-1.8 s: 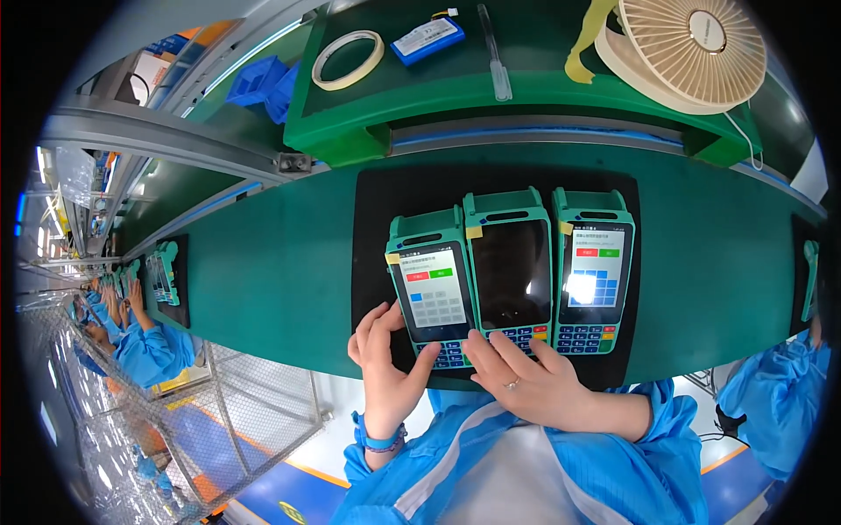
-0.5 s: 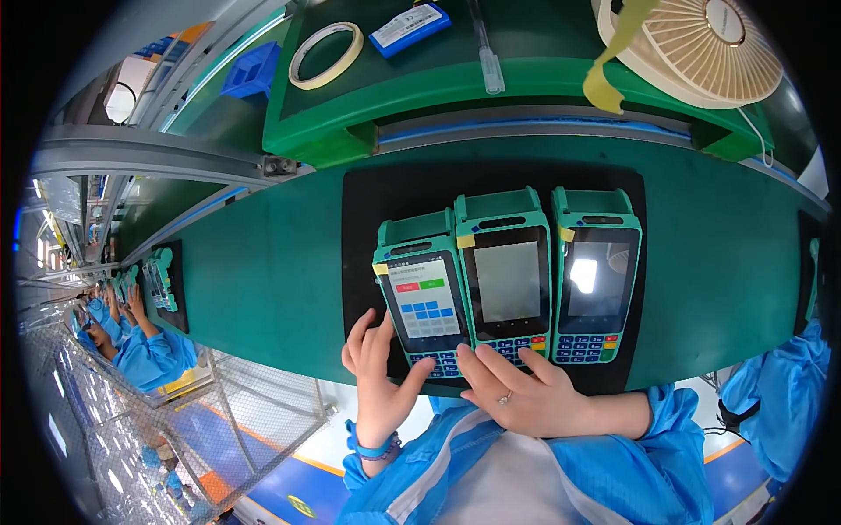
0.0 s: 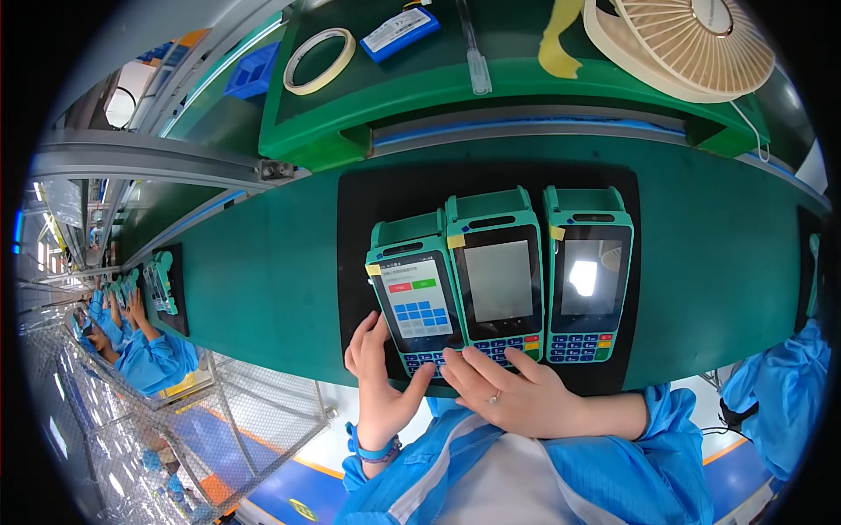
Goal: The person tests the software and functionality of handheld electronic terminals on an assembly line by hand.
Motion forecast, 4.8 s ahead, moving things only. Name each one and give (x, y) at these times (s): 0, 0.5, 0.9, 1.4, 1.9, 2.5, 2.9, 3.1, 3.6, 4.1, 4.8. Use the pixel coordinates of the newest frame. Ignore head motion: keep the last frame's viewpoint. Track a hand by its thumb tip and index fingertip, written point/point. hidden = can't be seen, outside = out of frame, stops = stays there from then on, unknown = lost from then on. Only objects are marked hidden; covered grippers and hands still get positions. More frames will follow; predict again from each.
left hand: (427, 369)/(388, 318) (410, 371)/(391, 325) (421, 373)/(388, 325) (411, 375)/(392, 331) (503, 361)/(523, 336) (493, 369)/(472, 335) (466, 361)/(382, 312) (465, 353)/(423, 320) (472, 353)/(461, 329) (521, 356)/(515, 313) (432, 355)/(403, 327)
right hand: (467, 398)/(458, 365) (467, 406)/(464, 366) (469, 405)/(460, 372) (471, 406)/(468, 375) (594, 366)/(605, 346) (589, 362)/(602, 339) (588, 360)/(607, 328) (590, 357)/(612, 321) (593, 355)/(624, 318) (583, 357)/(605, 308) (594, 368)/(624, 315)

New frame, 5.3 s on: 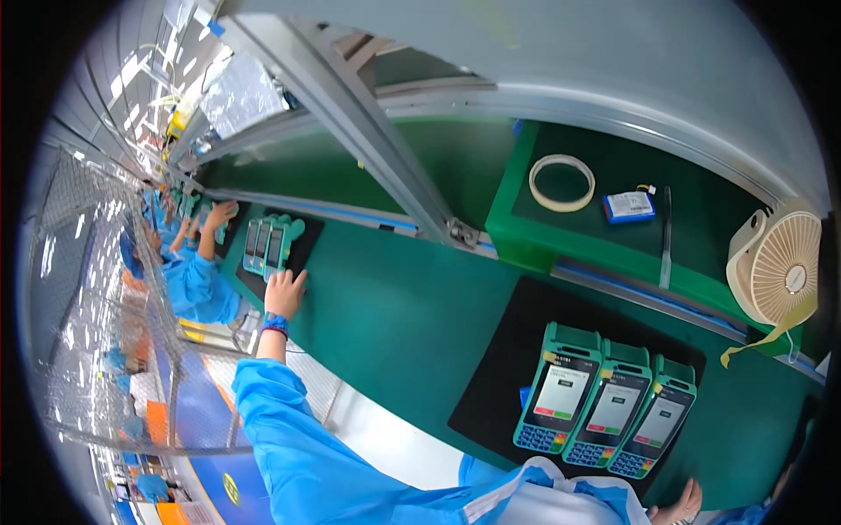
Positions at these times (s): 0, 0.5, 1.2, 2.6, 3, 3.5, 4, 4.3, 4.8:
green payment terminal: (560, 390) (560, 390) (560, 390) (649, 421) (724, 441) stops
green payment terminal: (611, 407) (611, 407) (611, 407) (695, 429) (750, 440) stops
green payment terminal: (657, 420) (657, 420) (657, 420) (743, 440) (774, 440) stops
black mat: (578, 387) (578, 387) (578, 387) (666, 415) (717, 430) stops
green payment terminal: (254, 244) (250, 245) (314, 282) (418, 322) (531, 367) (533, 340) (545, 347) stops
green payment terminal: (265, 245) (261, 247) (341, 285) (475, 337) (594, 378) (594, 378) (589, 407) stops
green payment terminal: (280, 247) (274, 249) (374, 289) (534, 360) (648, 403) (641, 404) (649, 425) stops
black mat: (279, 256) (272, 256) (357, 294) (484, 338) (573, 379) stops
left hand: (301, 292)/(306, 271) (281, 290)/(289, 276) (389, 343)/(390, 341) (396, 303)/(379, 291) (494, 380)/(470, 329) (523, 419)/(542, 402) (554, 456)/(558, 406) (561, 450)/(559, 390) (584, 450)/(569, 389)
right hand: (648, 508)/(689, 483) (645, 501)/(682, 477) (642, 503)/(678, 482) (715, 488)/(735, 483) (633, 463)/(665, 434) (628, 453)/(664, 417) (637, 475)/(673, 426) (635, 474)/(674, 427) (618, 470)/(682, 426)

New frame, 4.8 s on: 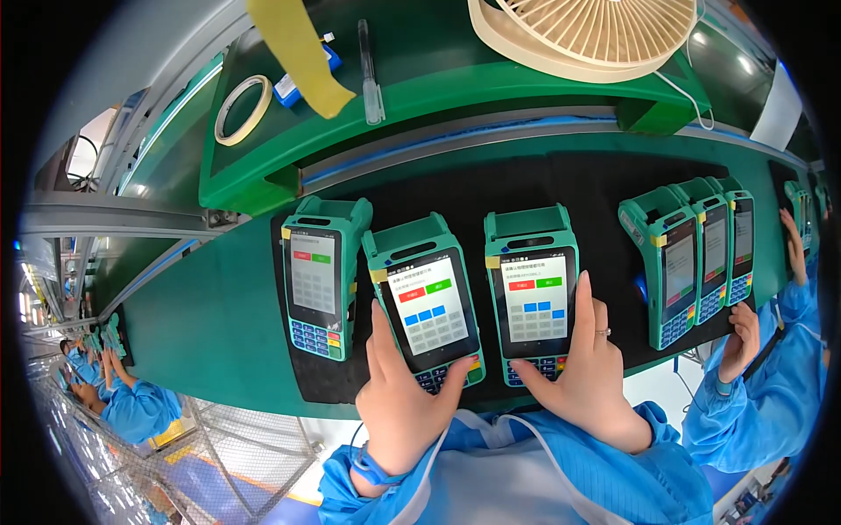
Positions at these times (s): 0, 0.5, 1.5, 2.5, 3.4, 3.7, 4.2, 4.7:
green payment terminal: (319, 277) (319, 277) (319, 277) (319, 277) (319, 277) (319, 277) (329, 279) (361, 317)
green payment terminal: (426, 304) (424, 306) (432, 302) (430, 298) (435, 293) (435, 294) (438, 300) (446, 285)
left hand: (459, 363)/(376, 307) (417, 384)/(376, 314) (454, 365)/(381, 305) (447, 373)/(382, 310) (436, 383)/(390, 315) (452, 379)/(391, 314) (361, 336)/(295, 295) (367, 375)/(343, 341)
right hand: (529, 364)/(583, 276) (554, 372)/(571, 287) (533, 367)/(582, 280) (533, 373)/(584, 289) (536, 379)/(580, 295) (522, 377)/(582, 295) (460, 409)/(454, 399) (420, 397)/(411, 369)

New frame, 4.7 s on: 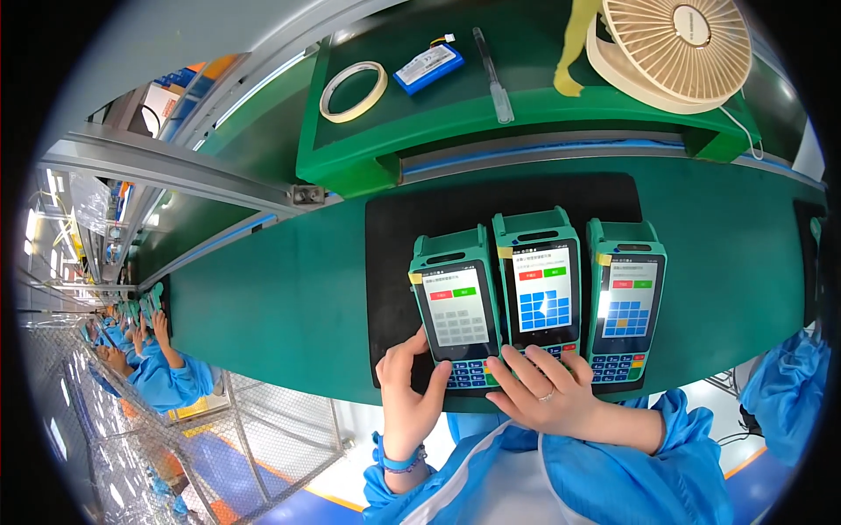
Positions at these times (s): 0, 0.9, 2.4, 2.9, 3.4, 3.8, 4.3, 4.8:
left hand: (445, 369)/(427, 333) (443, 380)/(423, 335) (442, 391)/(420, 335) (470, 385)/(419, 334) (535, 375)/(550, 353) (536, 378)/(545, 354) (475, 373)/(396, 318) (485, 367)/(444, 322)
right hand: (497, 395)/(495, 364) (494, 405)/(480, 378) (495, 414)/(488, 384) (544, 420)/(531, 409) (614, 384)/(631, 365) (612, 384)/(630, 362) (611, 382)/(636, 355) (611, 391)/(641, 353)

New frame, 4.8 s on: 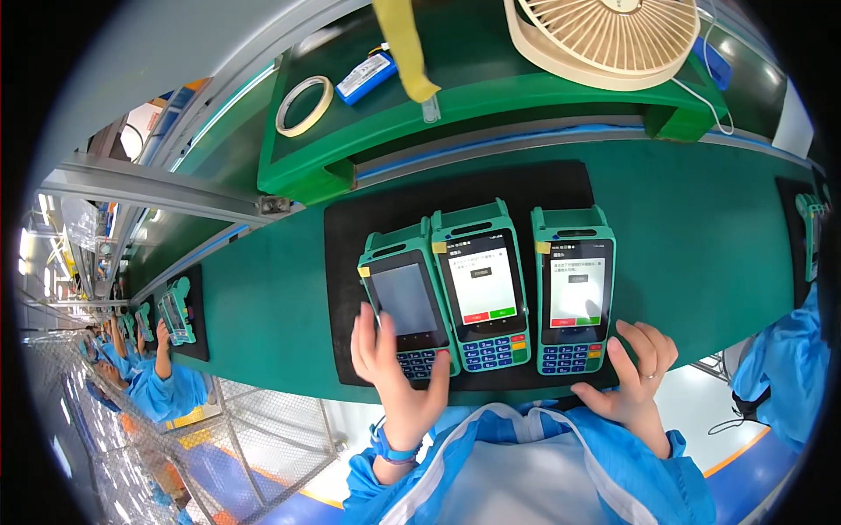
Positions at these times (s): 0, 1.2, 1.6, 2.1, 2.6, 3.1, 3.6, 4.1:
green payment terminal: (406, 302) (406, 302) (386, 313) (577, 279) (716, 256) stops
green payment terminal: (481, 285) (481, 285) (456, 296) (651, 256) (750, 250) stops
green payment terminal: (574, 290) (574, 290) (555, 294) (717, 259) (777, 257) stops
black mat: (463, 276) (463, 276) (452, 282) (594, 250) (688, 243) stops
green payment terminal: hidden hidden hidden hidden (162, 321) (162, 321) (165, 317) (183, 319)
green payment terminal: hidden hidden hidden hidden (171, 317) (171, 317) (174, 311) (196, 311)
green payment terminal: hidden hidden hidden hidden (180, 312) (180, 312) (184, 305) (212, 301)
black mat: (183, 312) (183, 312) (183, 312) (183, 312) (183, 312) (183, 312) (186, 309) (212, 303)
left hand: (440, 358)/(391, 315) (428, 374)/(401, 336) (323, 312)/(314, 310) (464, 310)/(450, 288) (587, 307)/(592, 253) (231, 301)/(223, 285) (206, 327)/(204, 310) (244, 314)/(246, 302)
right hand: (572, 379)/(599, 340) (654, 341)/(674, 310) (711, 336)/(728, 306) (748, 377)/(765, 322) (637, 376)/(666, 335) (533, 372)/(529, 346) (579, 369)/(616, 339) (564, 371)/(605, 344)

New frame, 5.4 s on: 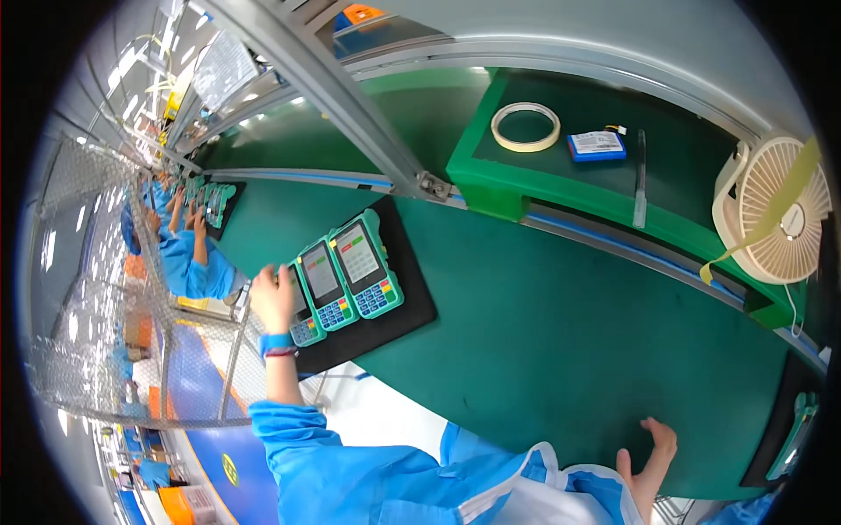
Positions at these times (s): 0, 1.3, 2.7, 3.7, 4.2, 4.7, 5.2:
green payment terminal: (297, 310) (406, 299) (515, 315) stops
green payment terminal: (325, 282) (460, 310) (577, 356) stops
green payment terminal: (364, 265) (522, 334) (661, 380) (662, 384) (669, 393) stops
black mat: (355, 289) (467, 322) (567, 352) stops
left hand: (285, 267)/(274, 269) (377, 287)/(368, 271) (497, 394)/(521, 372) (575, 409)/(557, 336) (542, 409)/(551, 340) (557, 413)/(548, 339) (566, 411)/(551, 335)
right hand: (623, 453)/(654, 421) (557, 432)/(572, 383) (626, 448)/(665, 400) (599, 438)/(669, 392) (611, 439)/(674, 389) (609, 446)/(669, 390) (603, 437)/(678, 388)

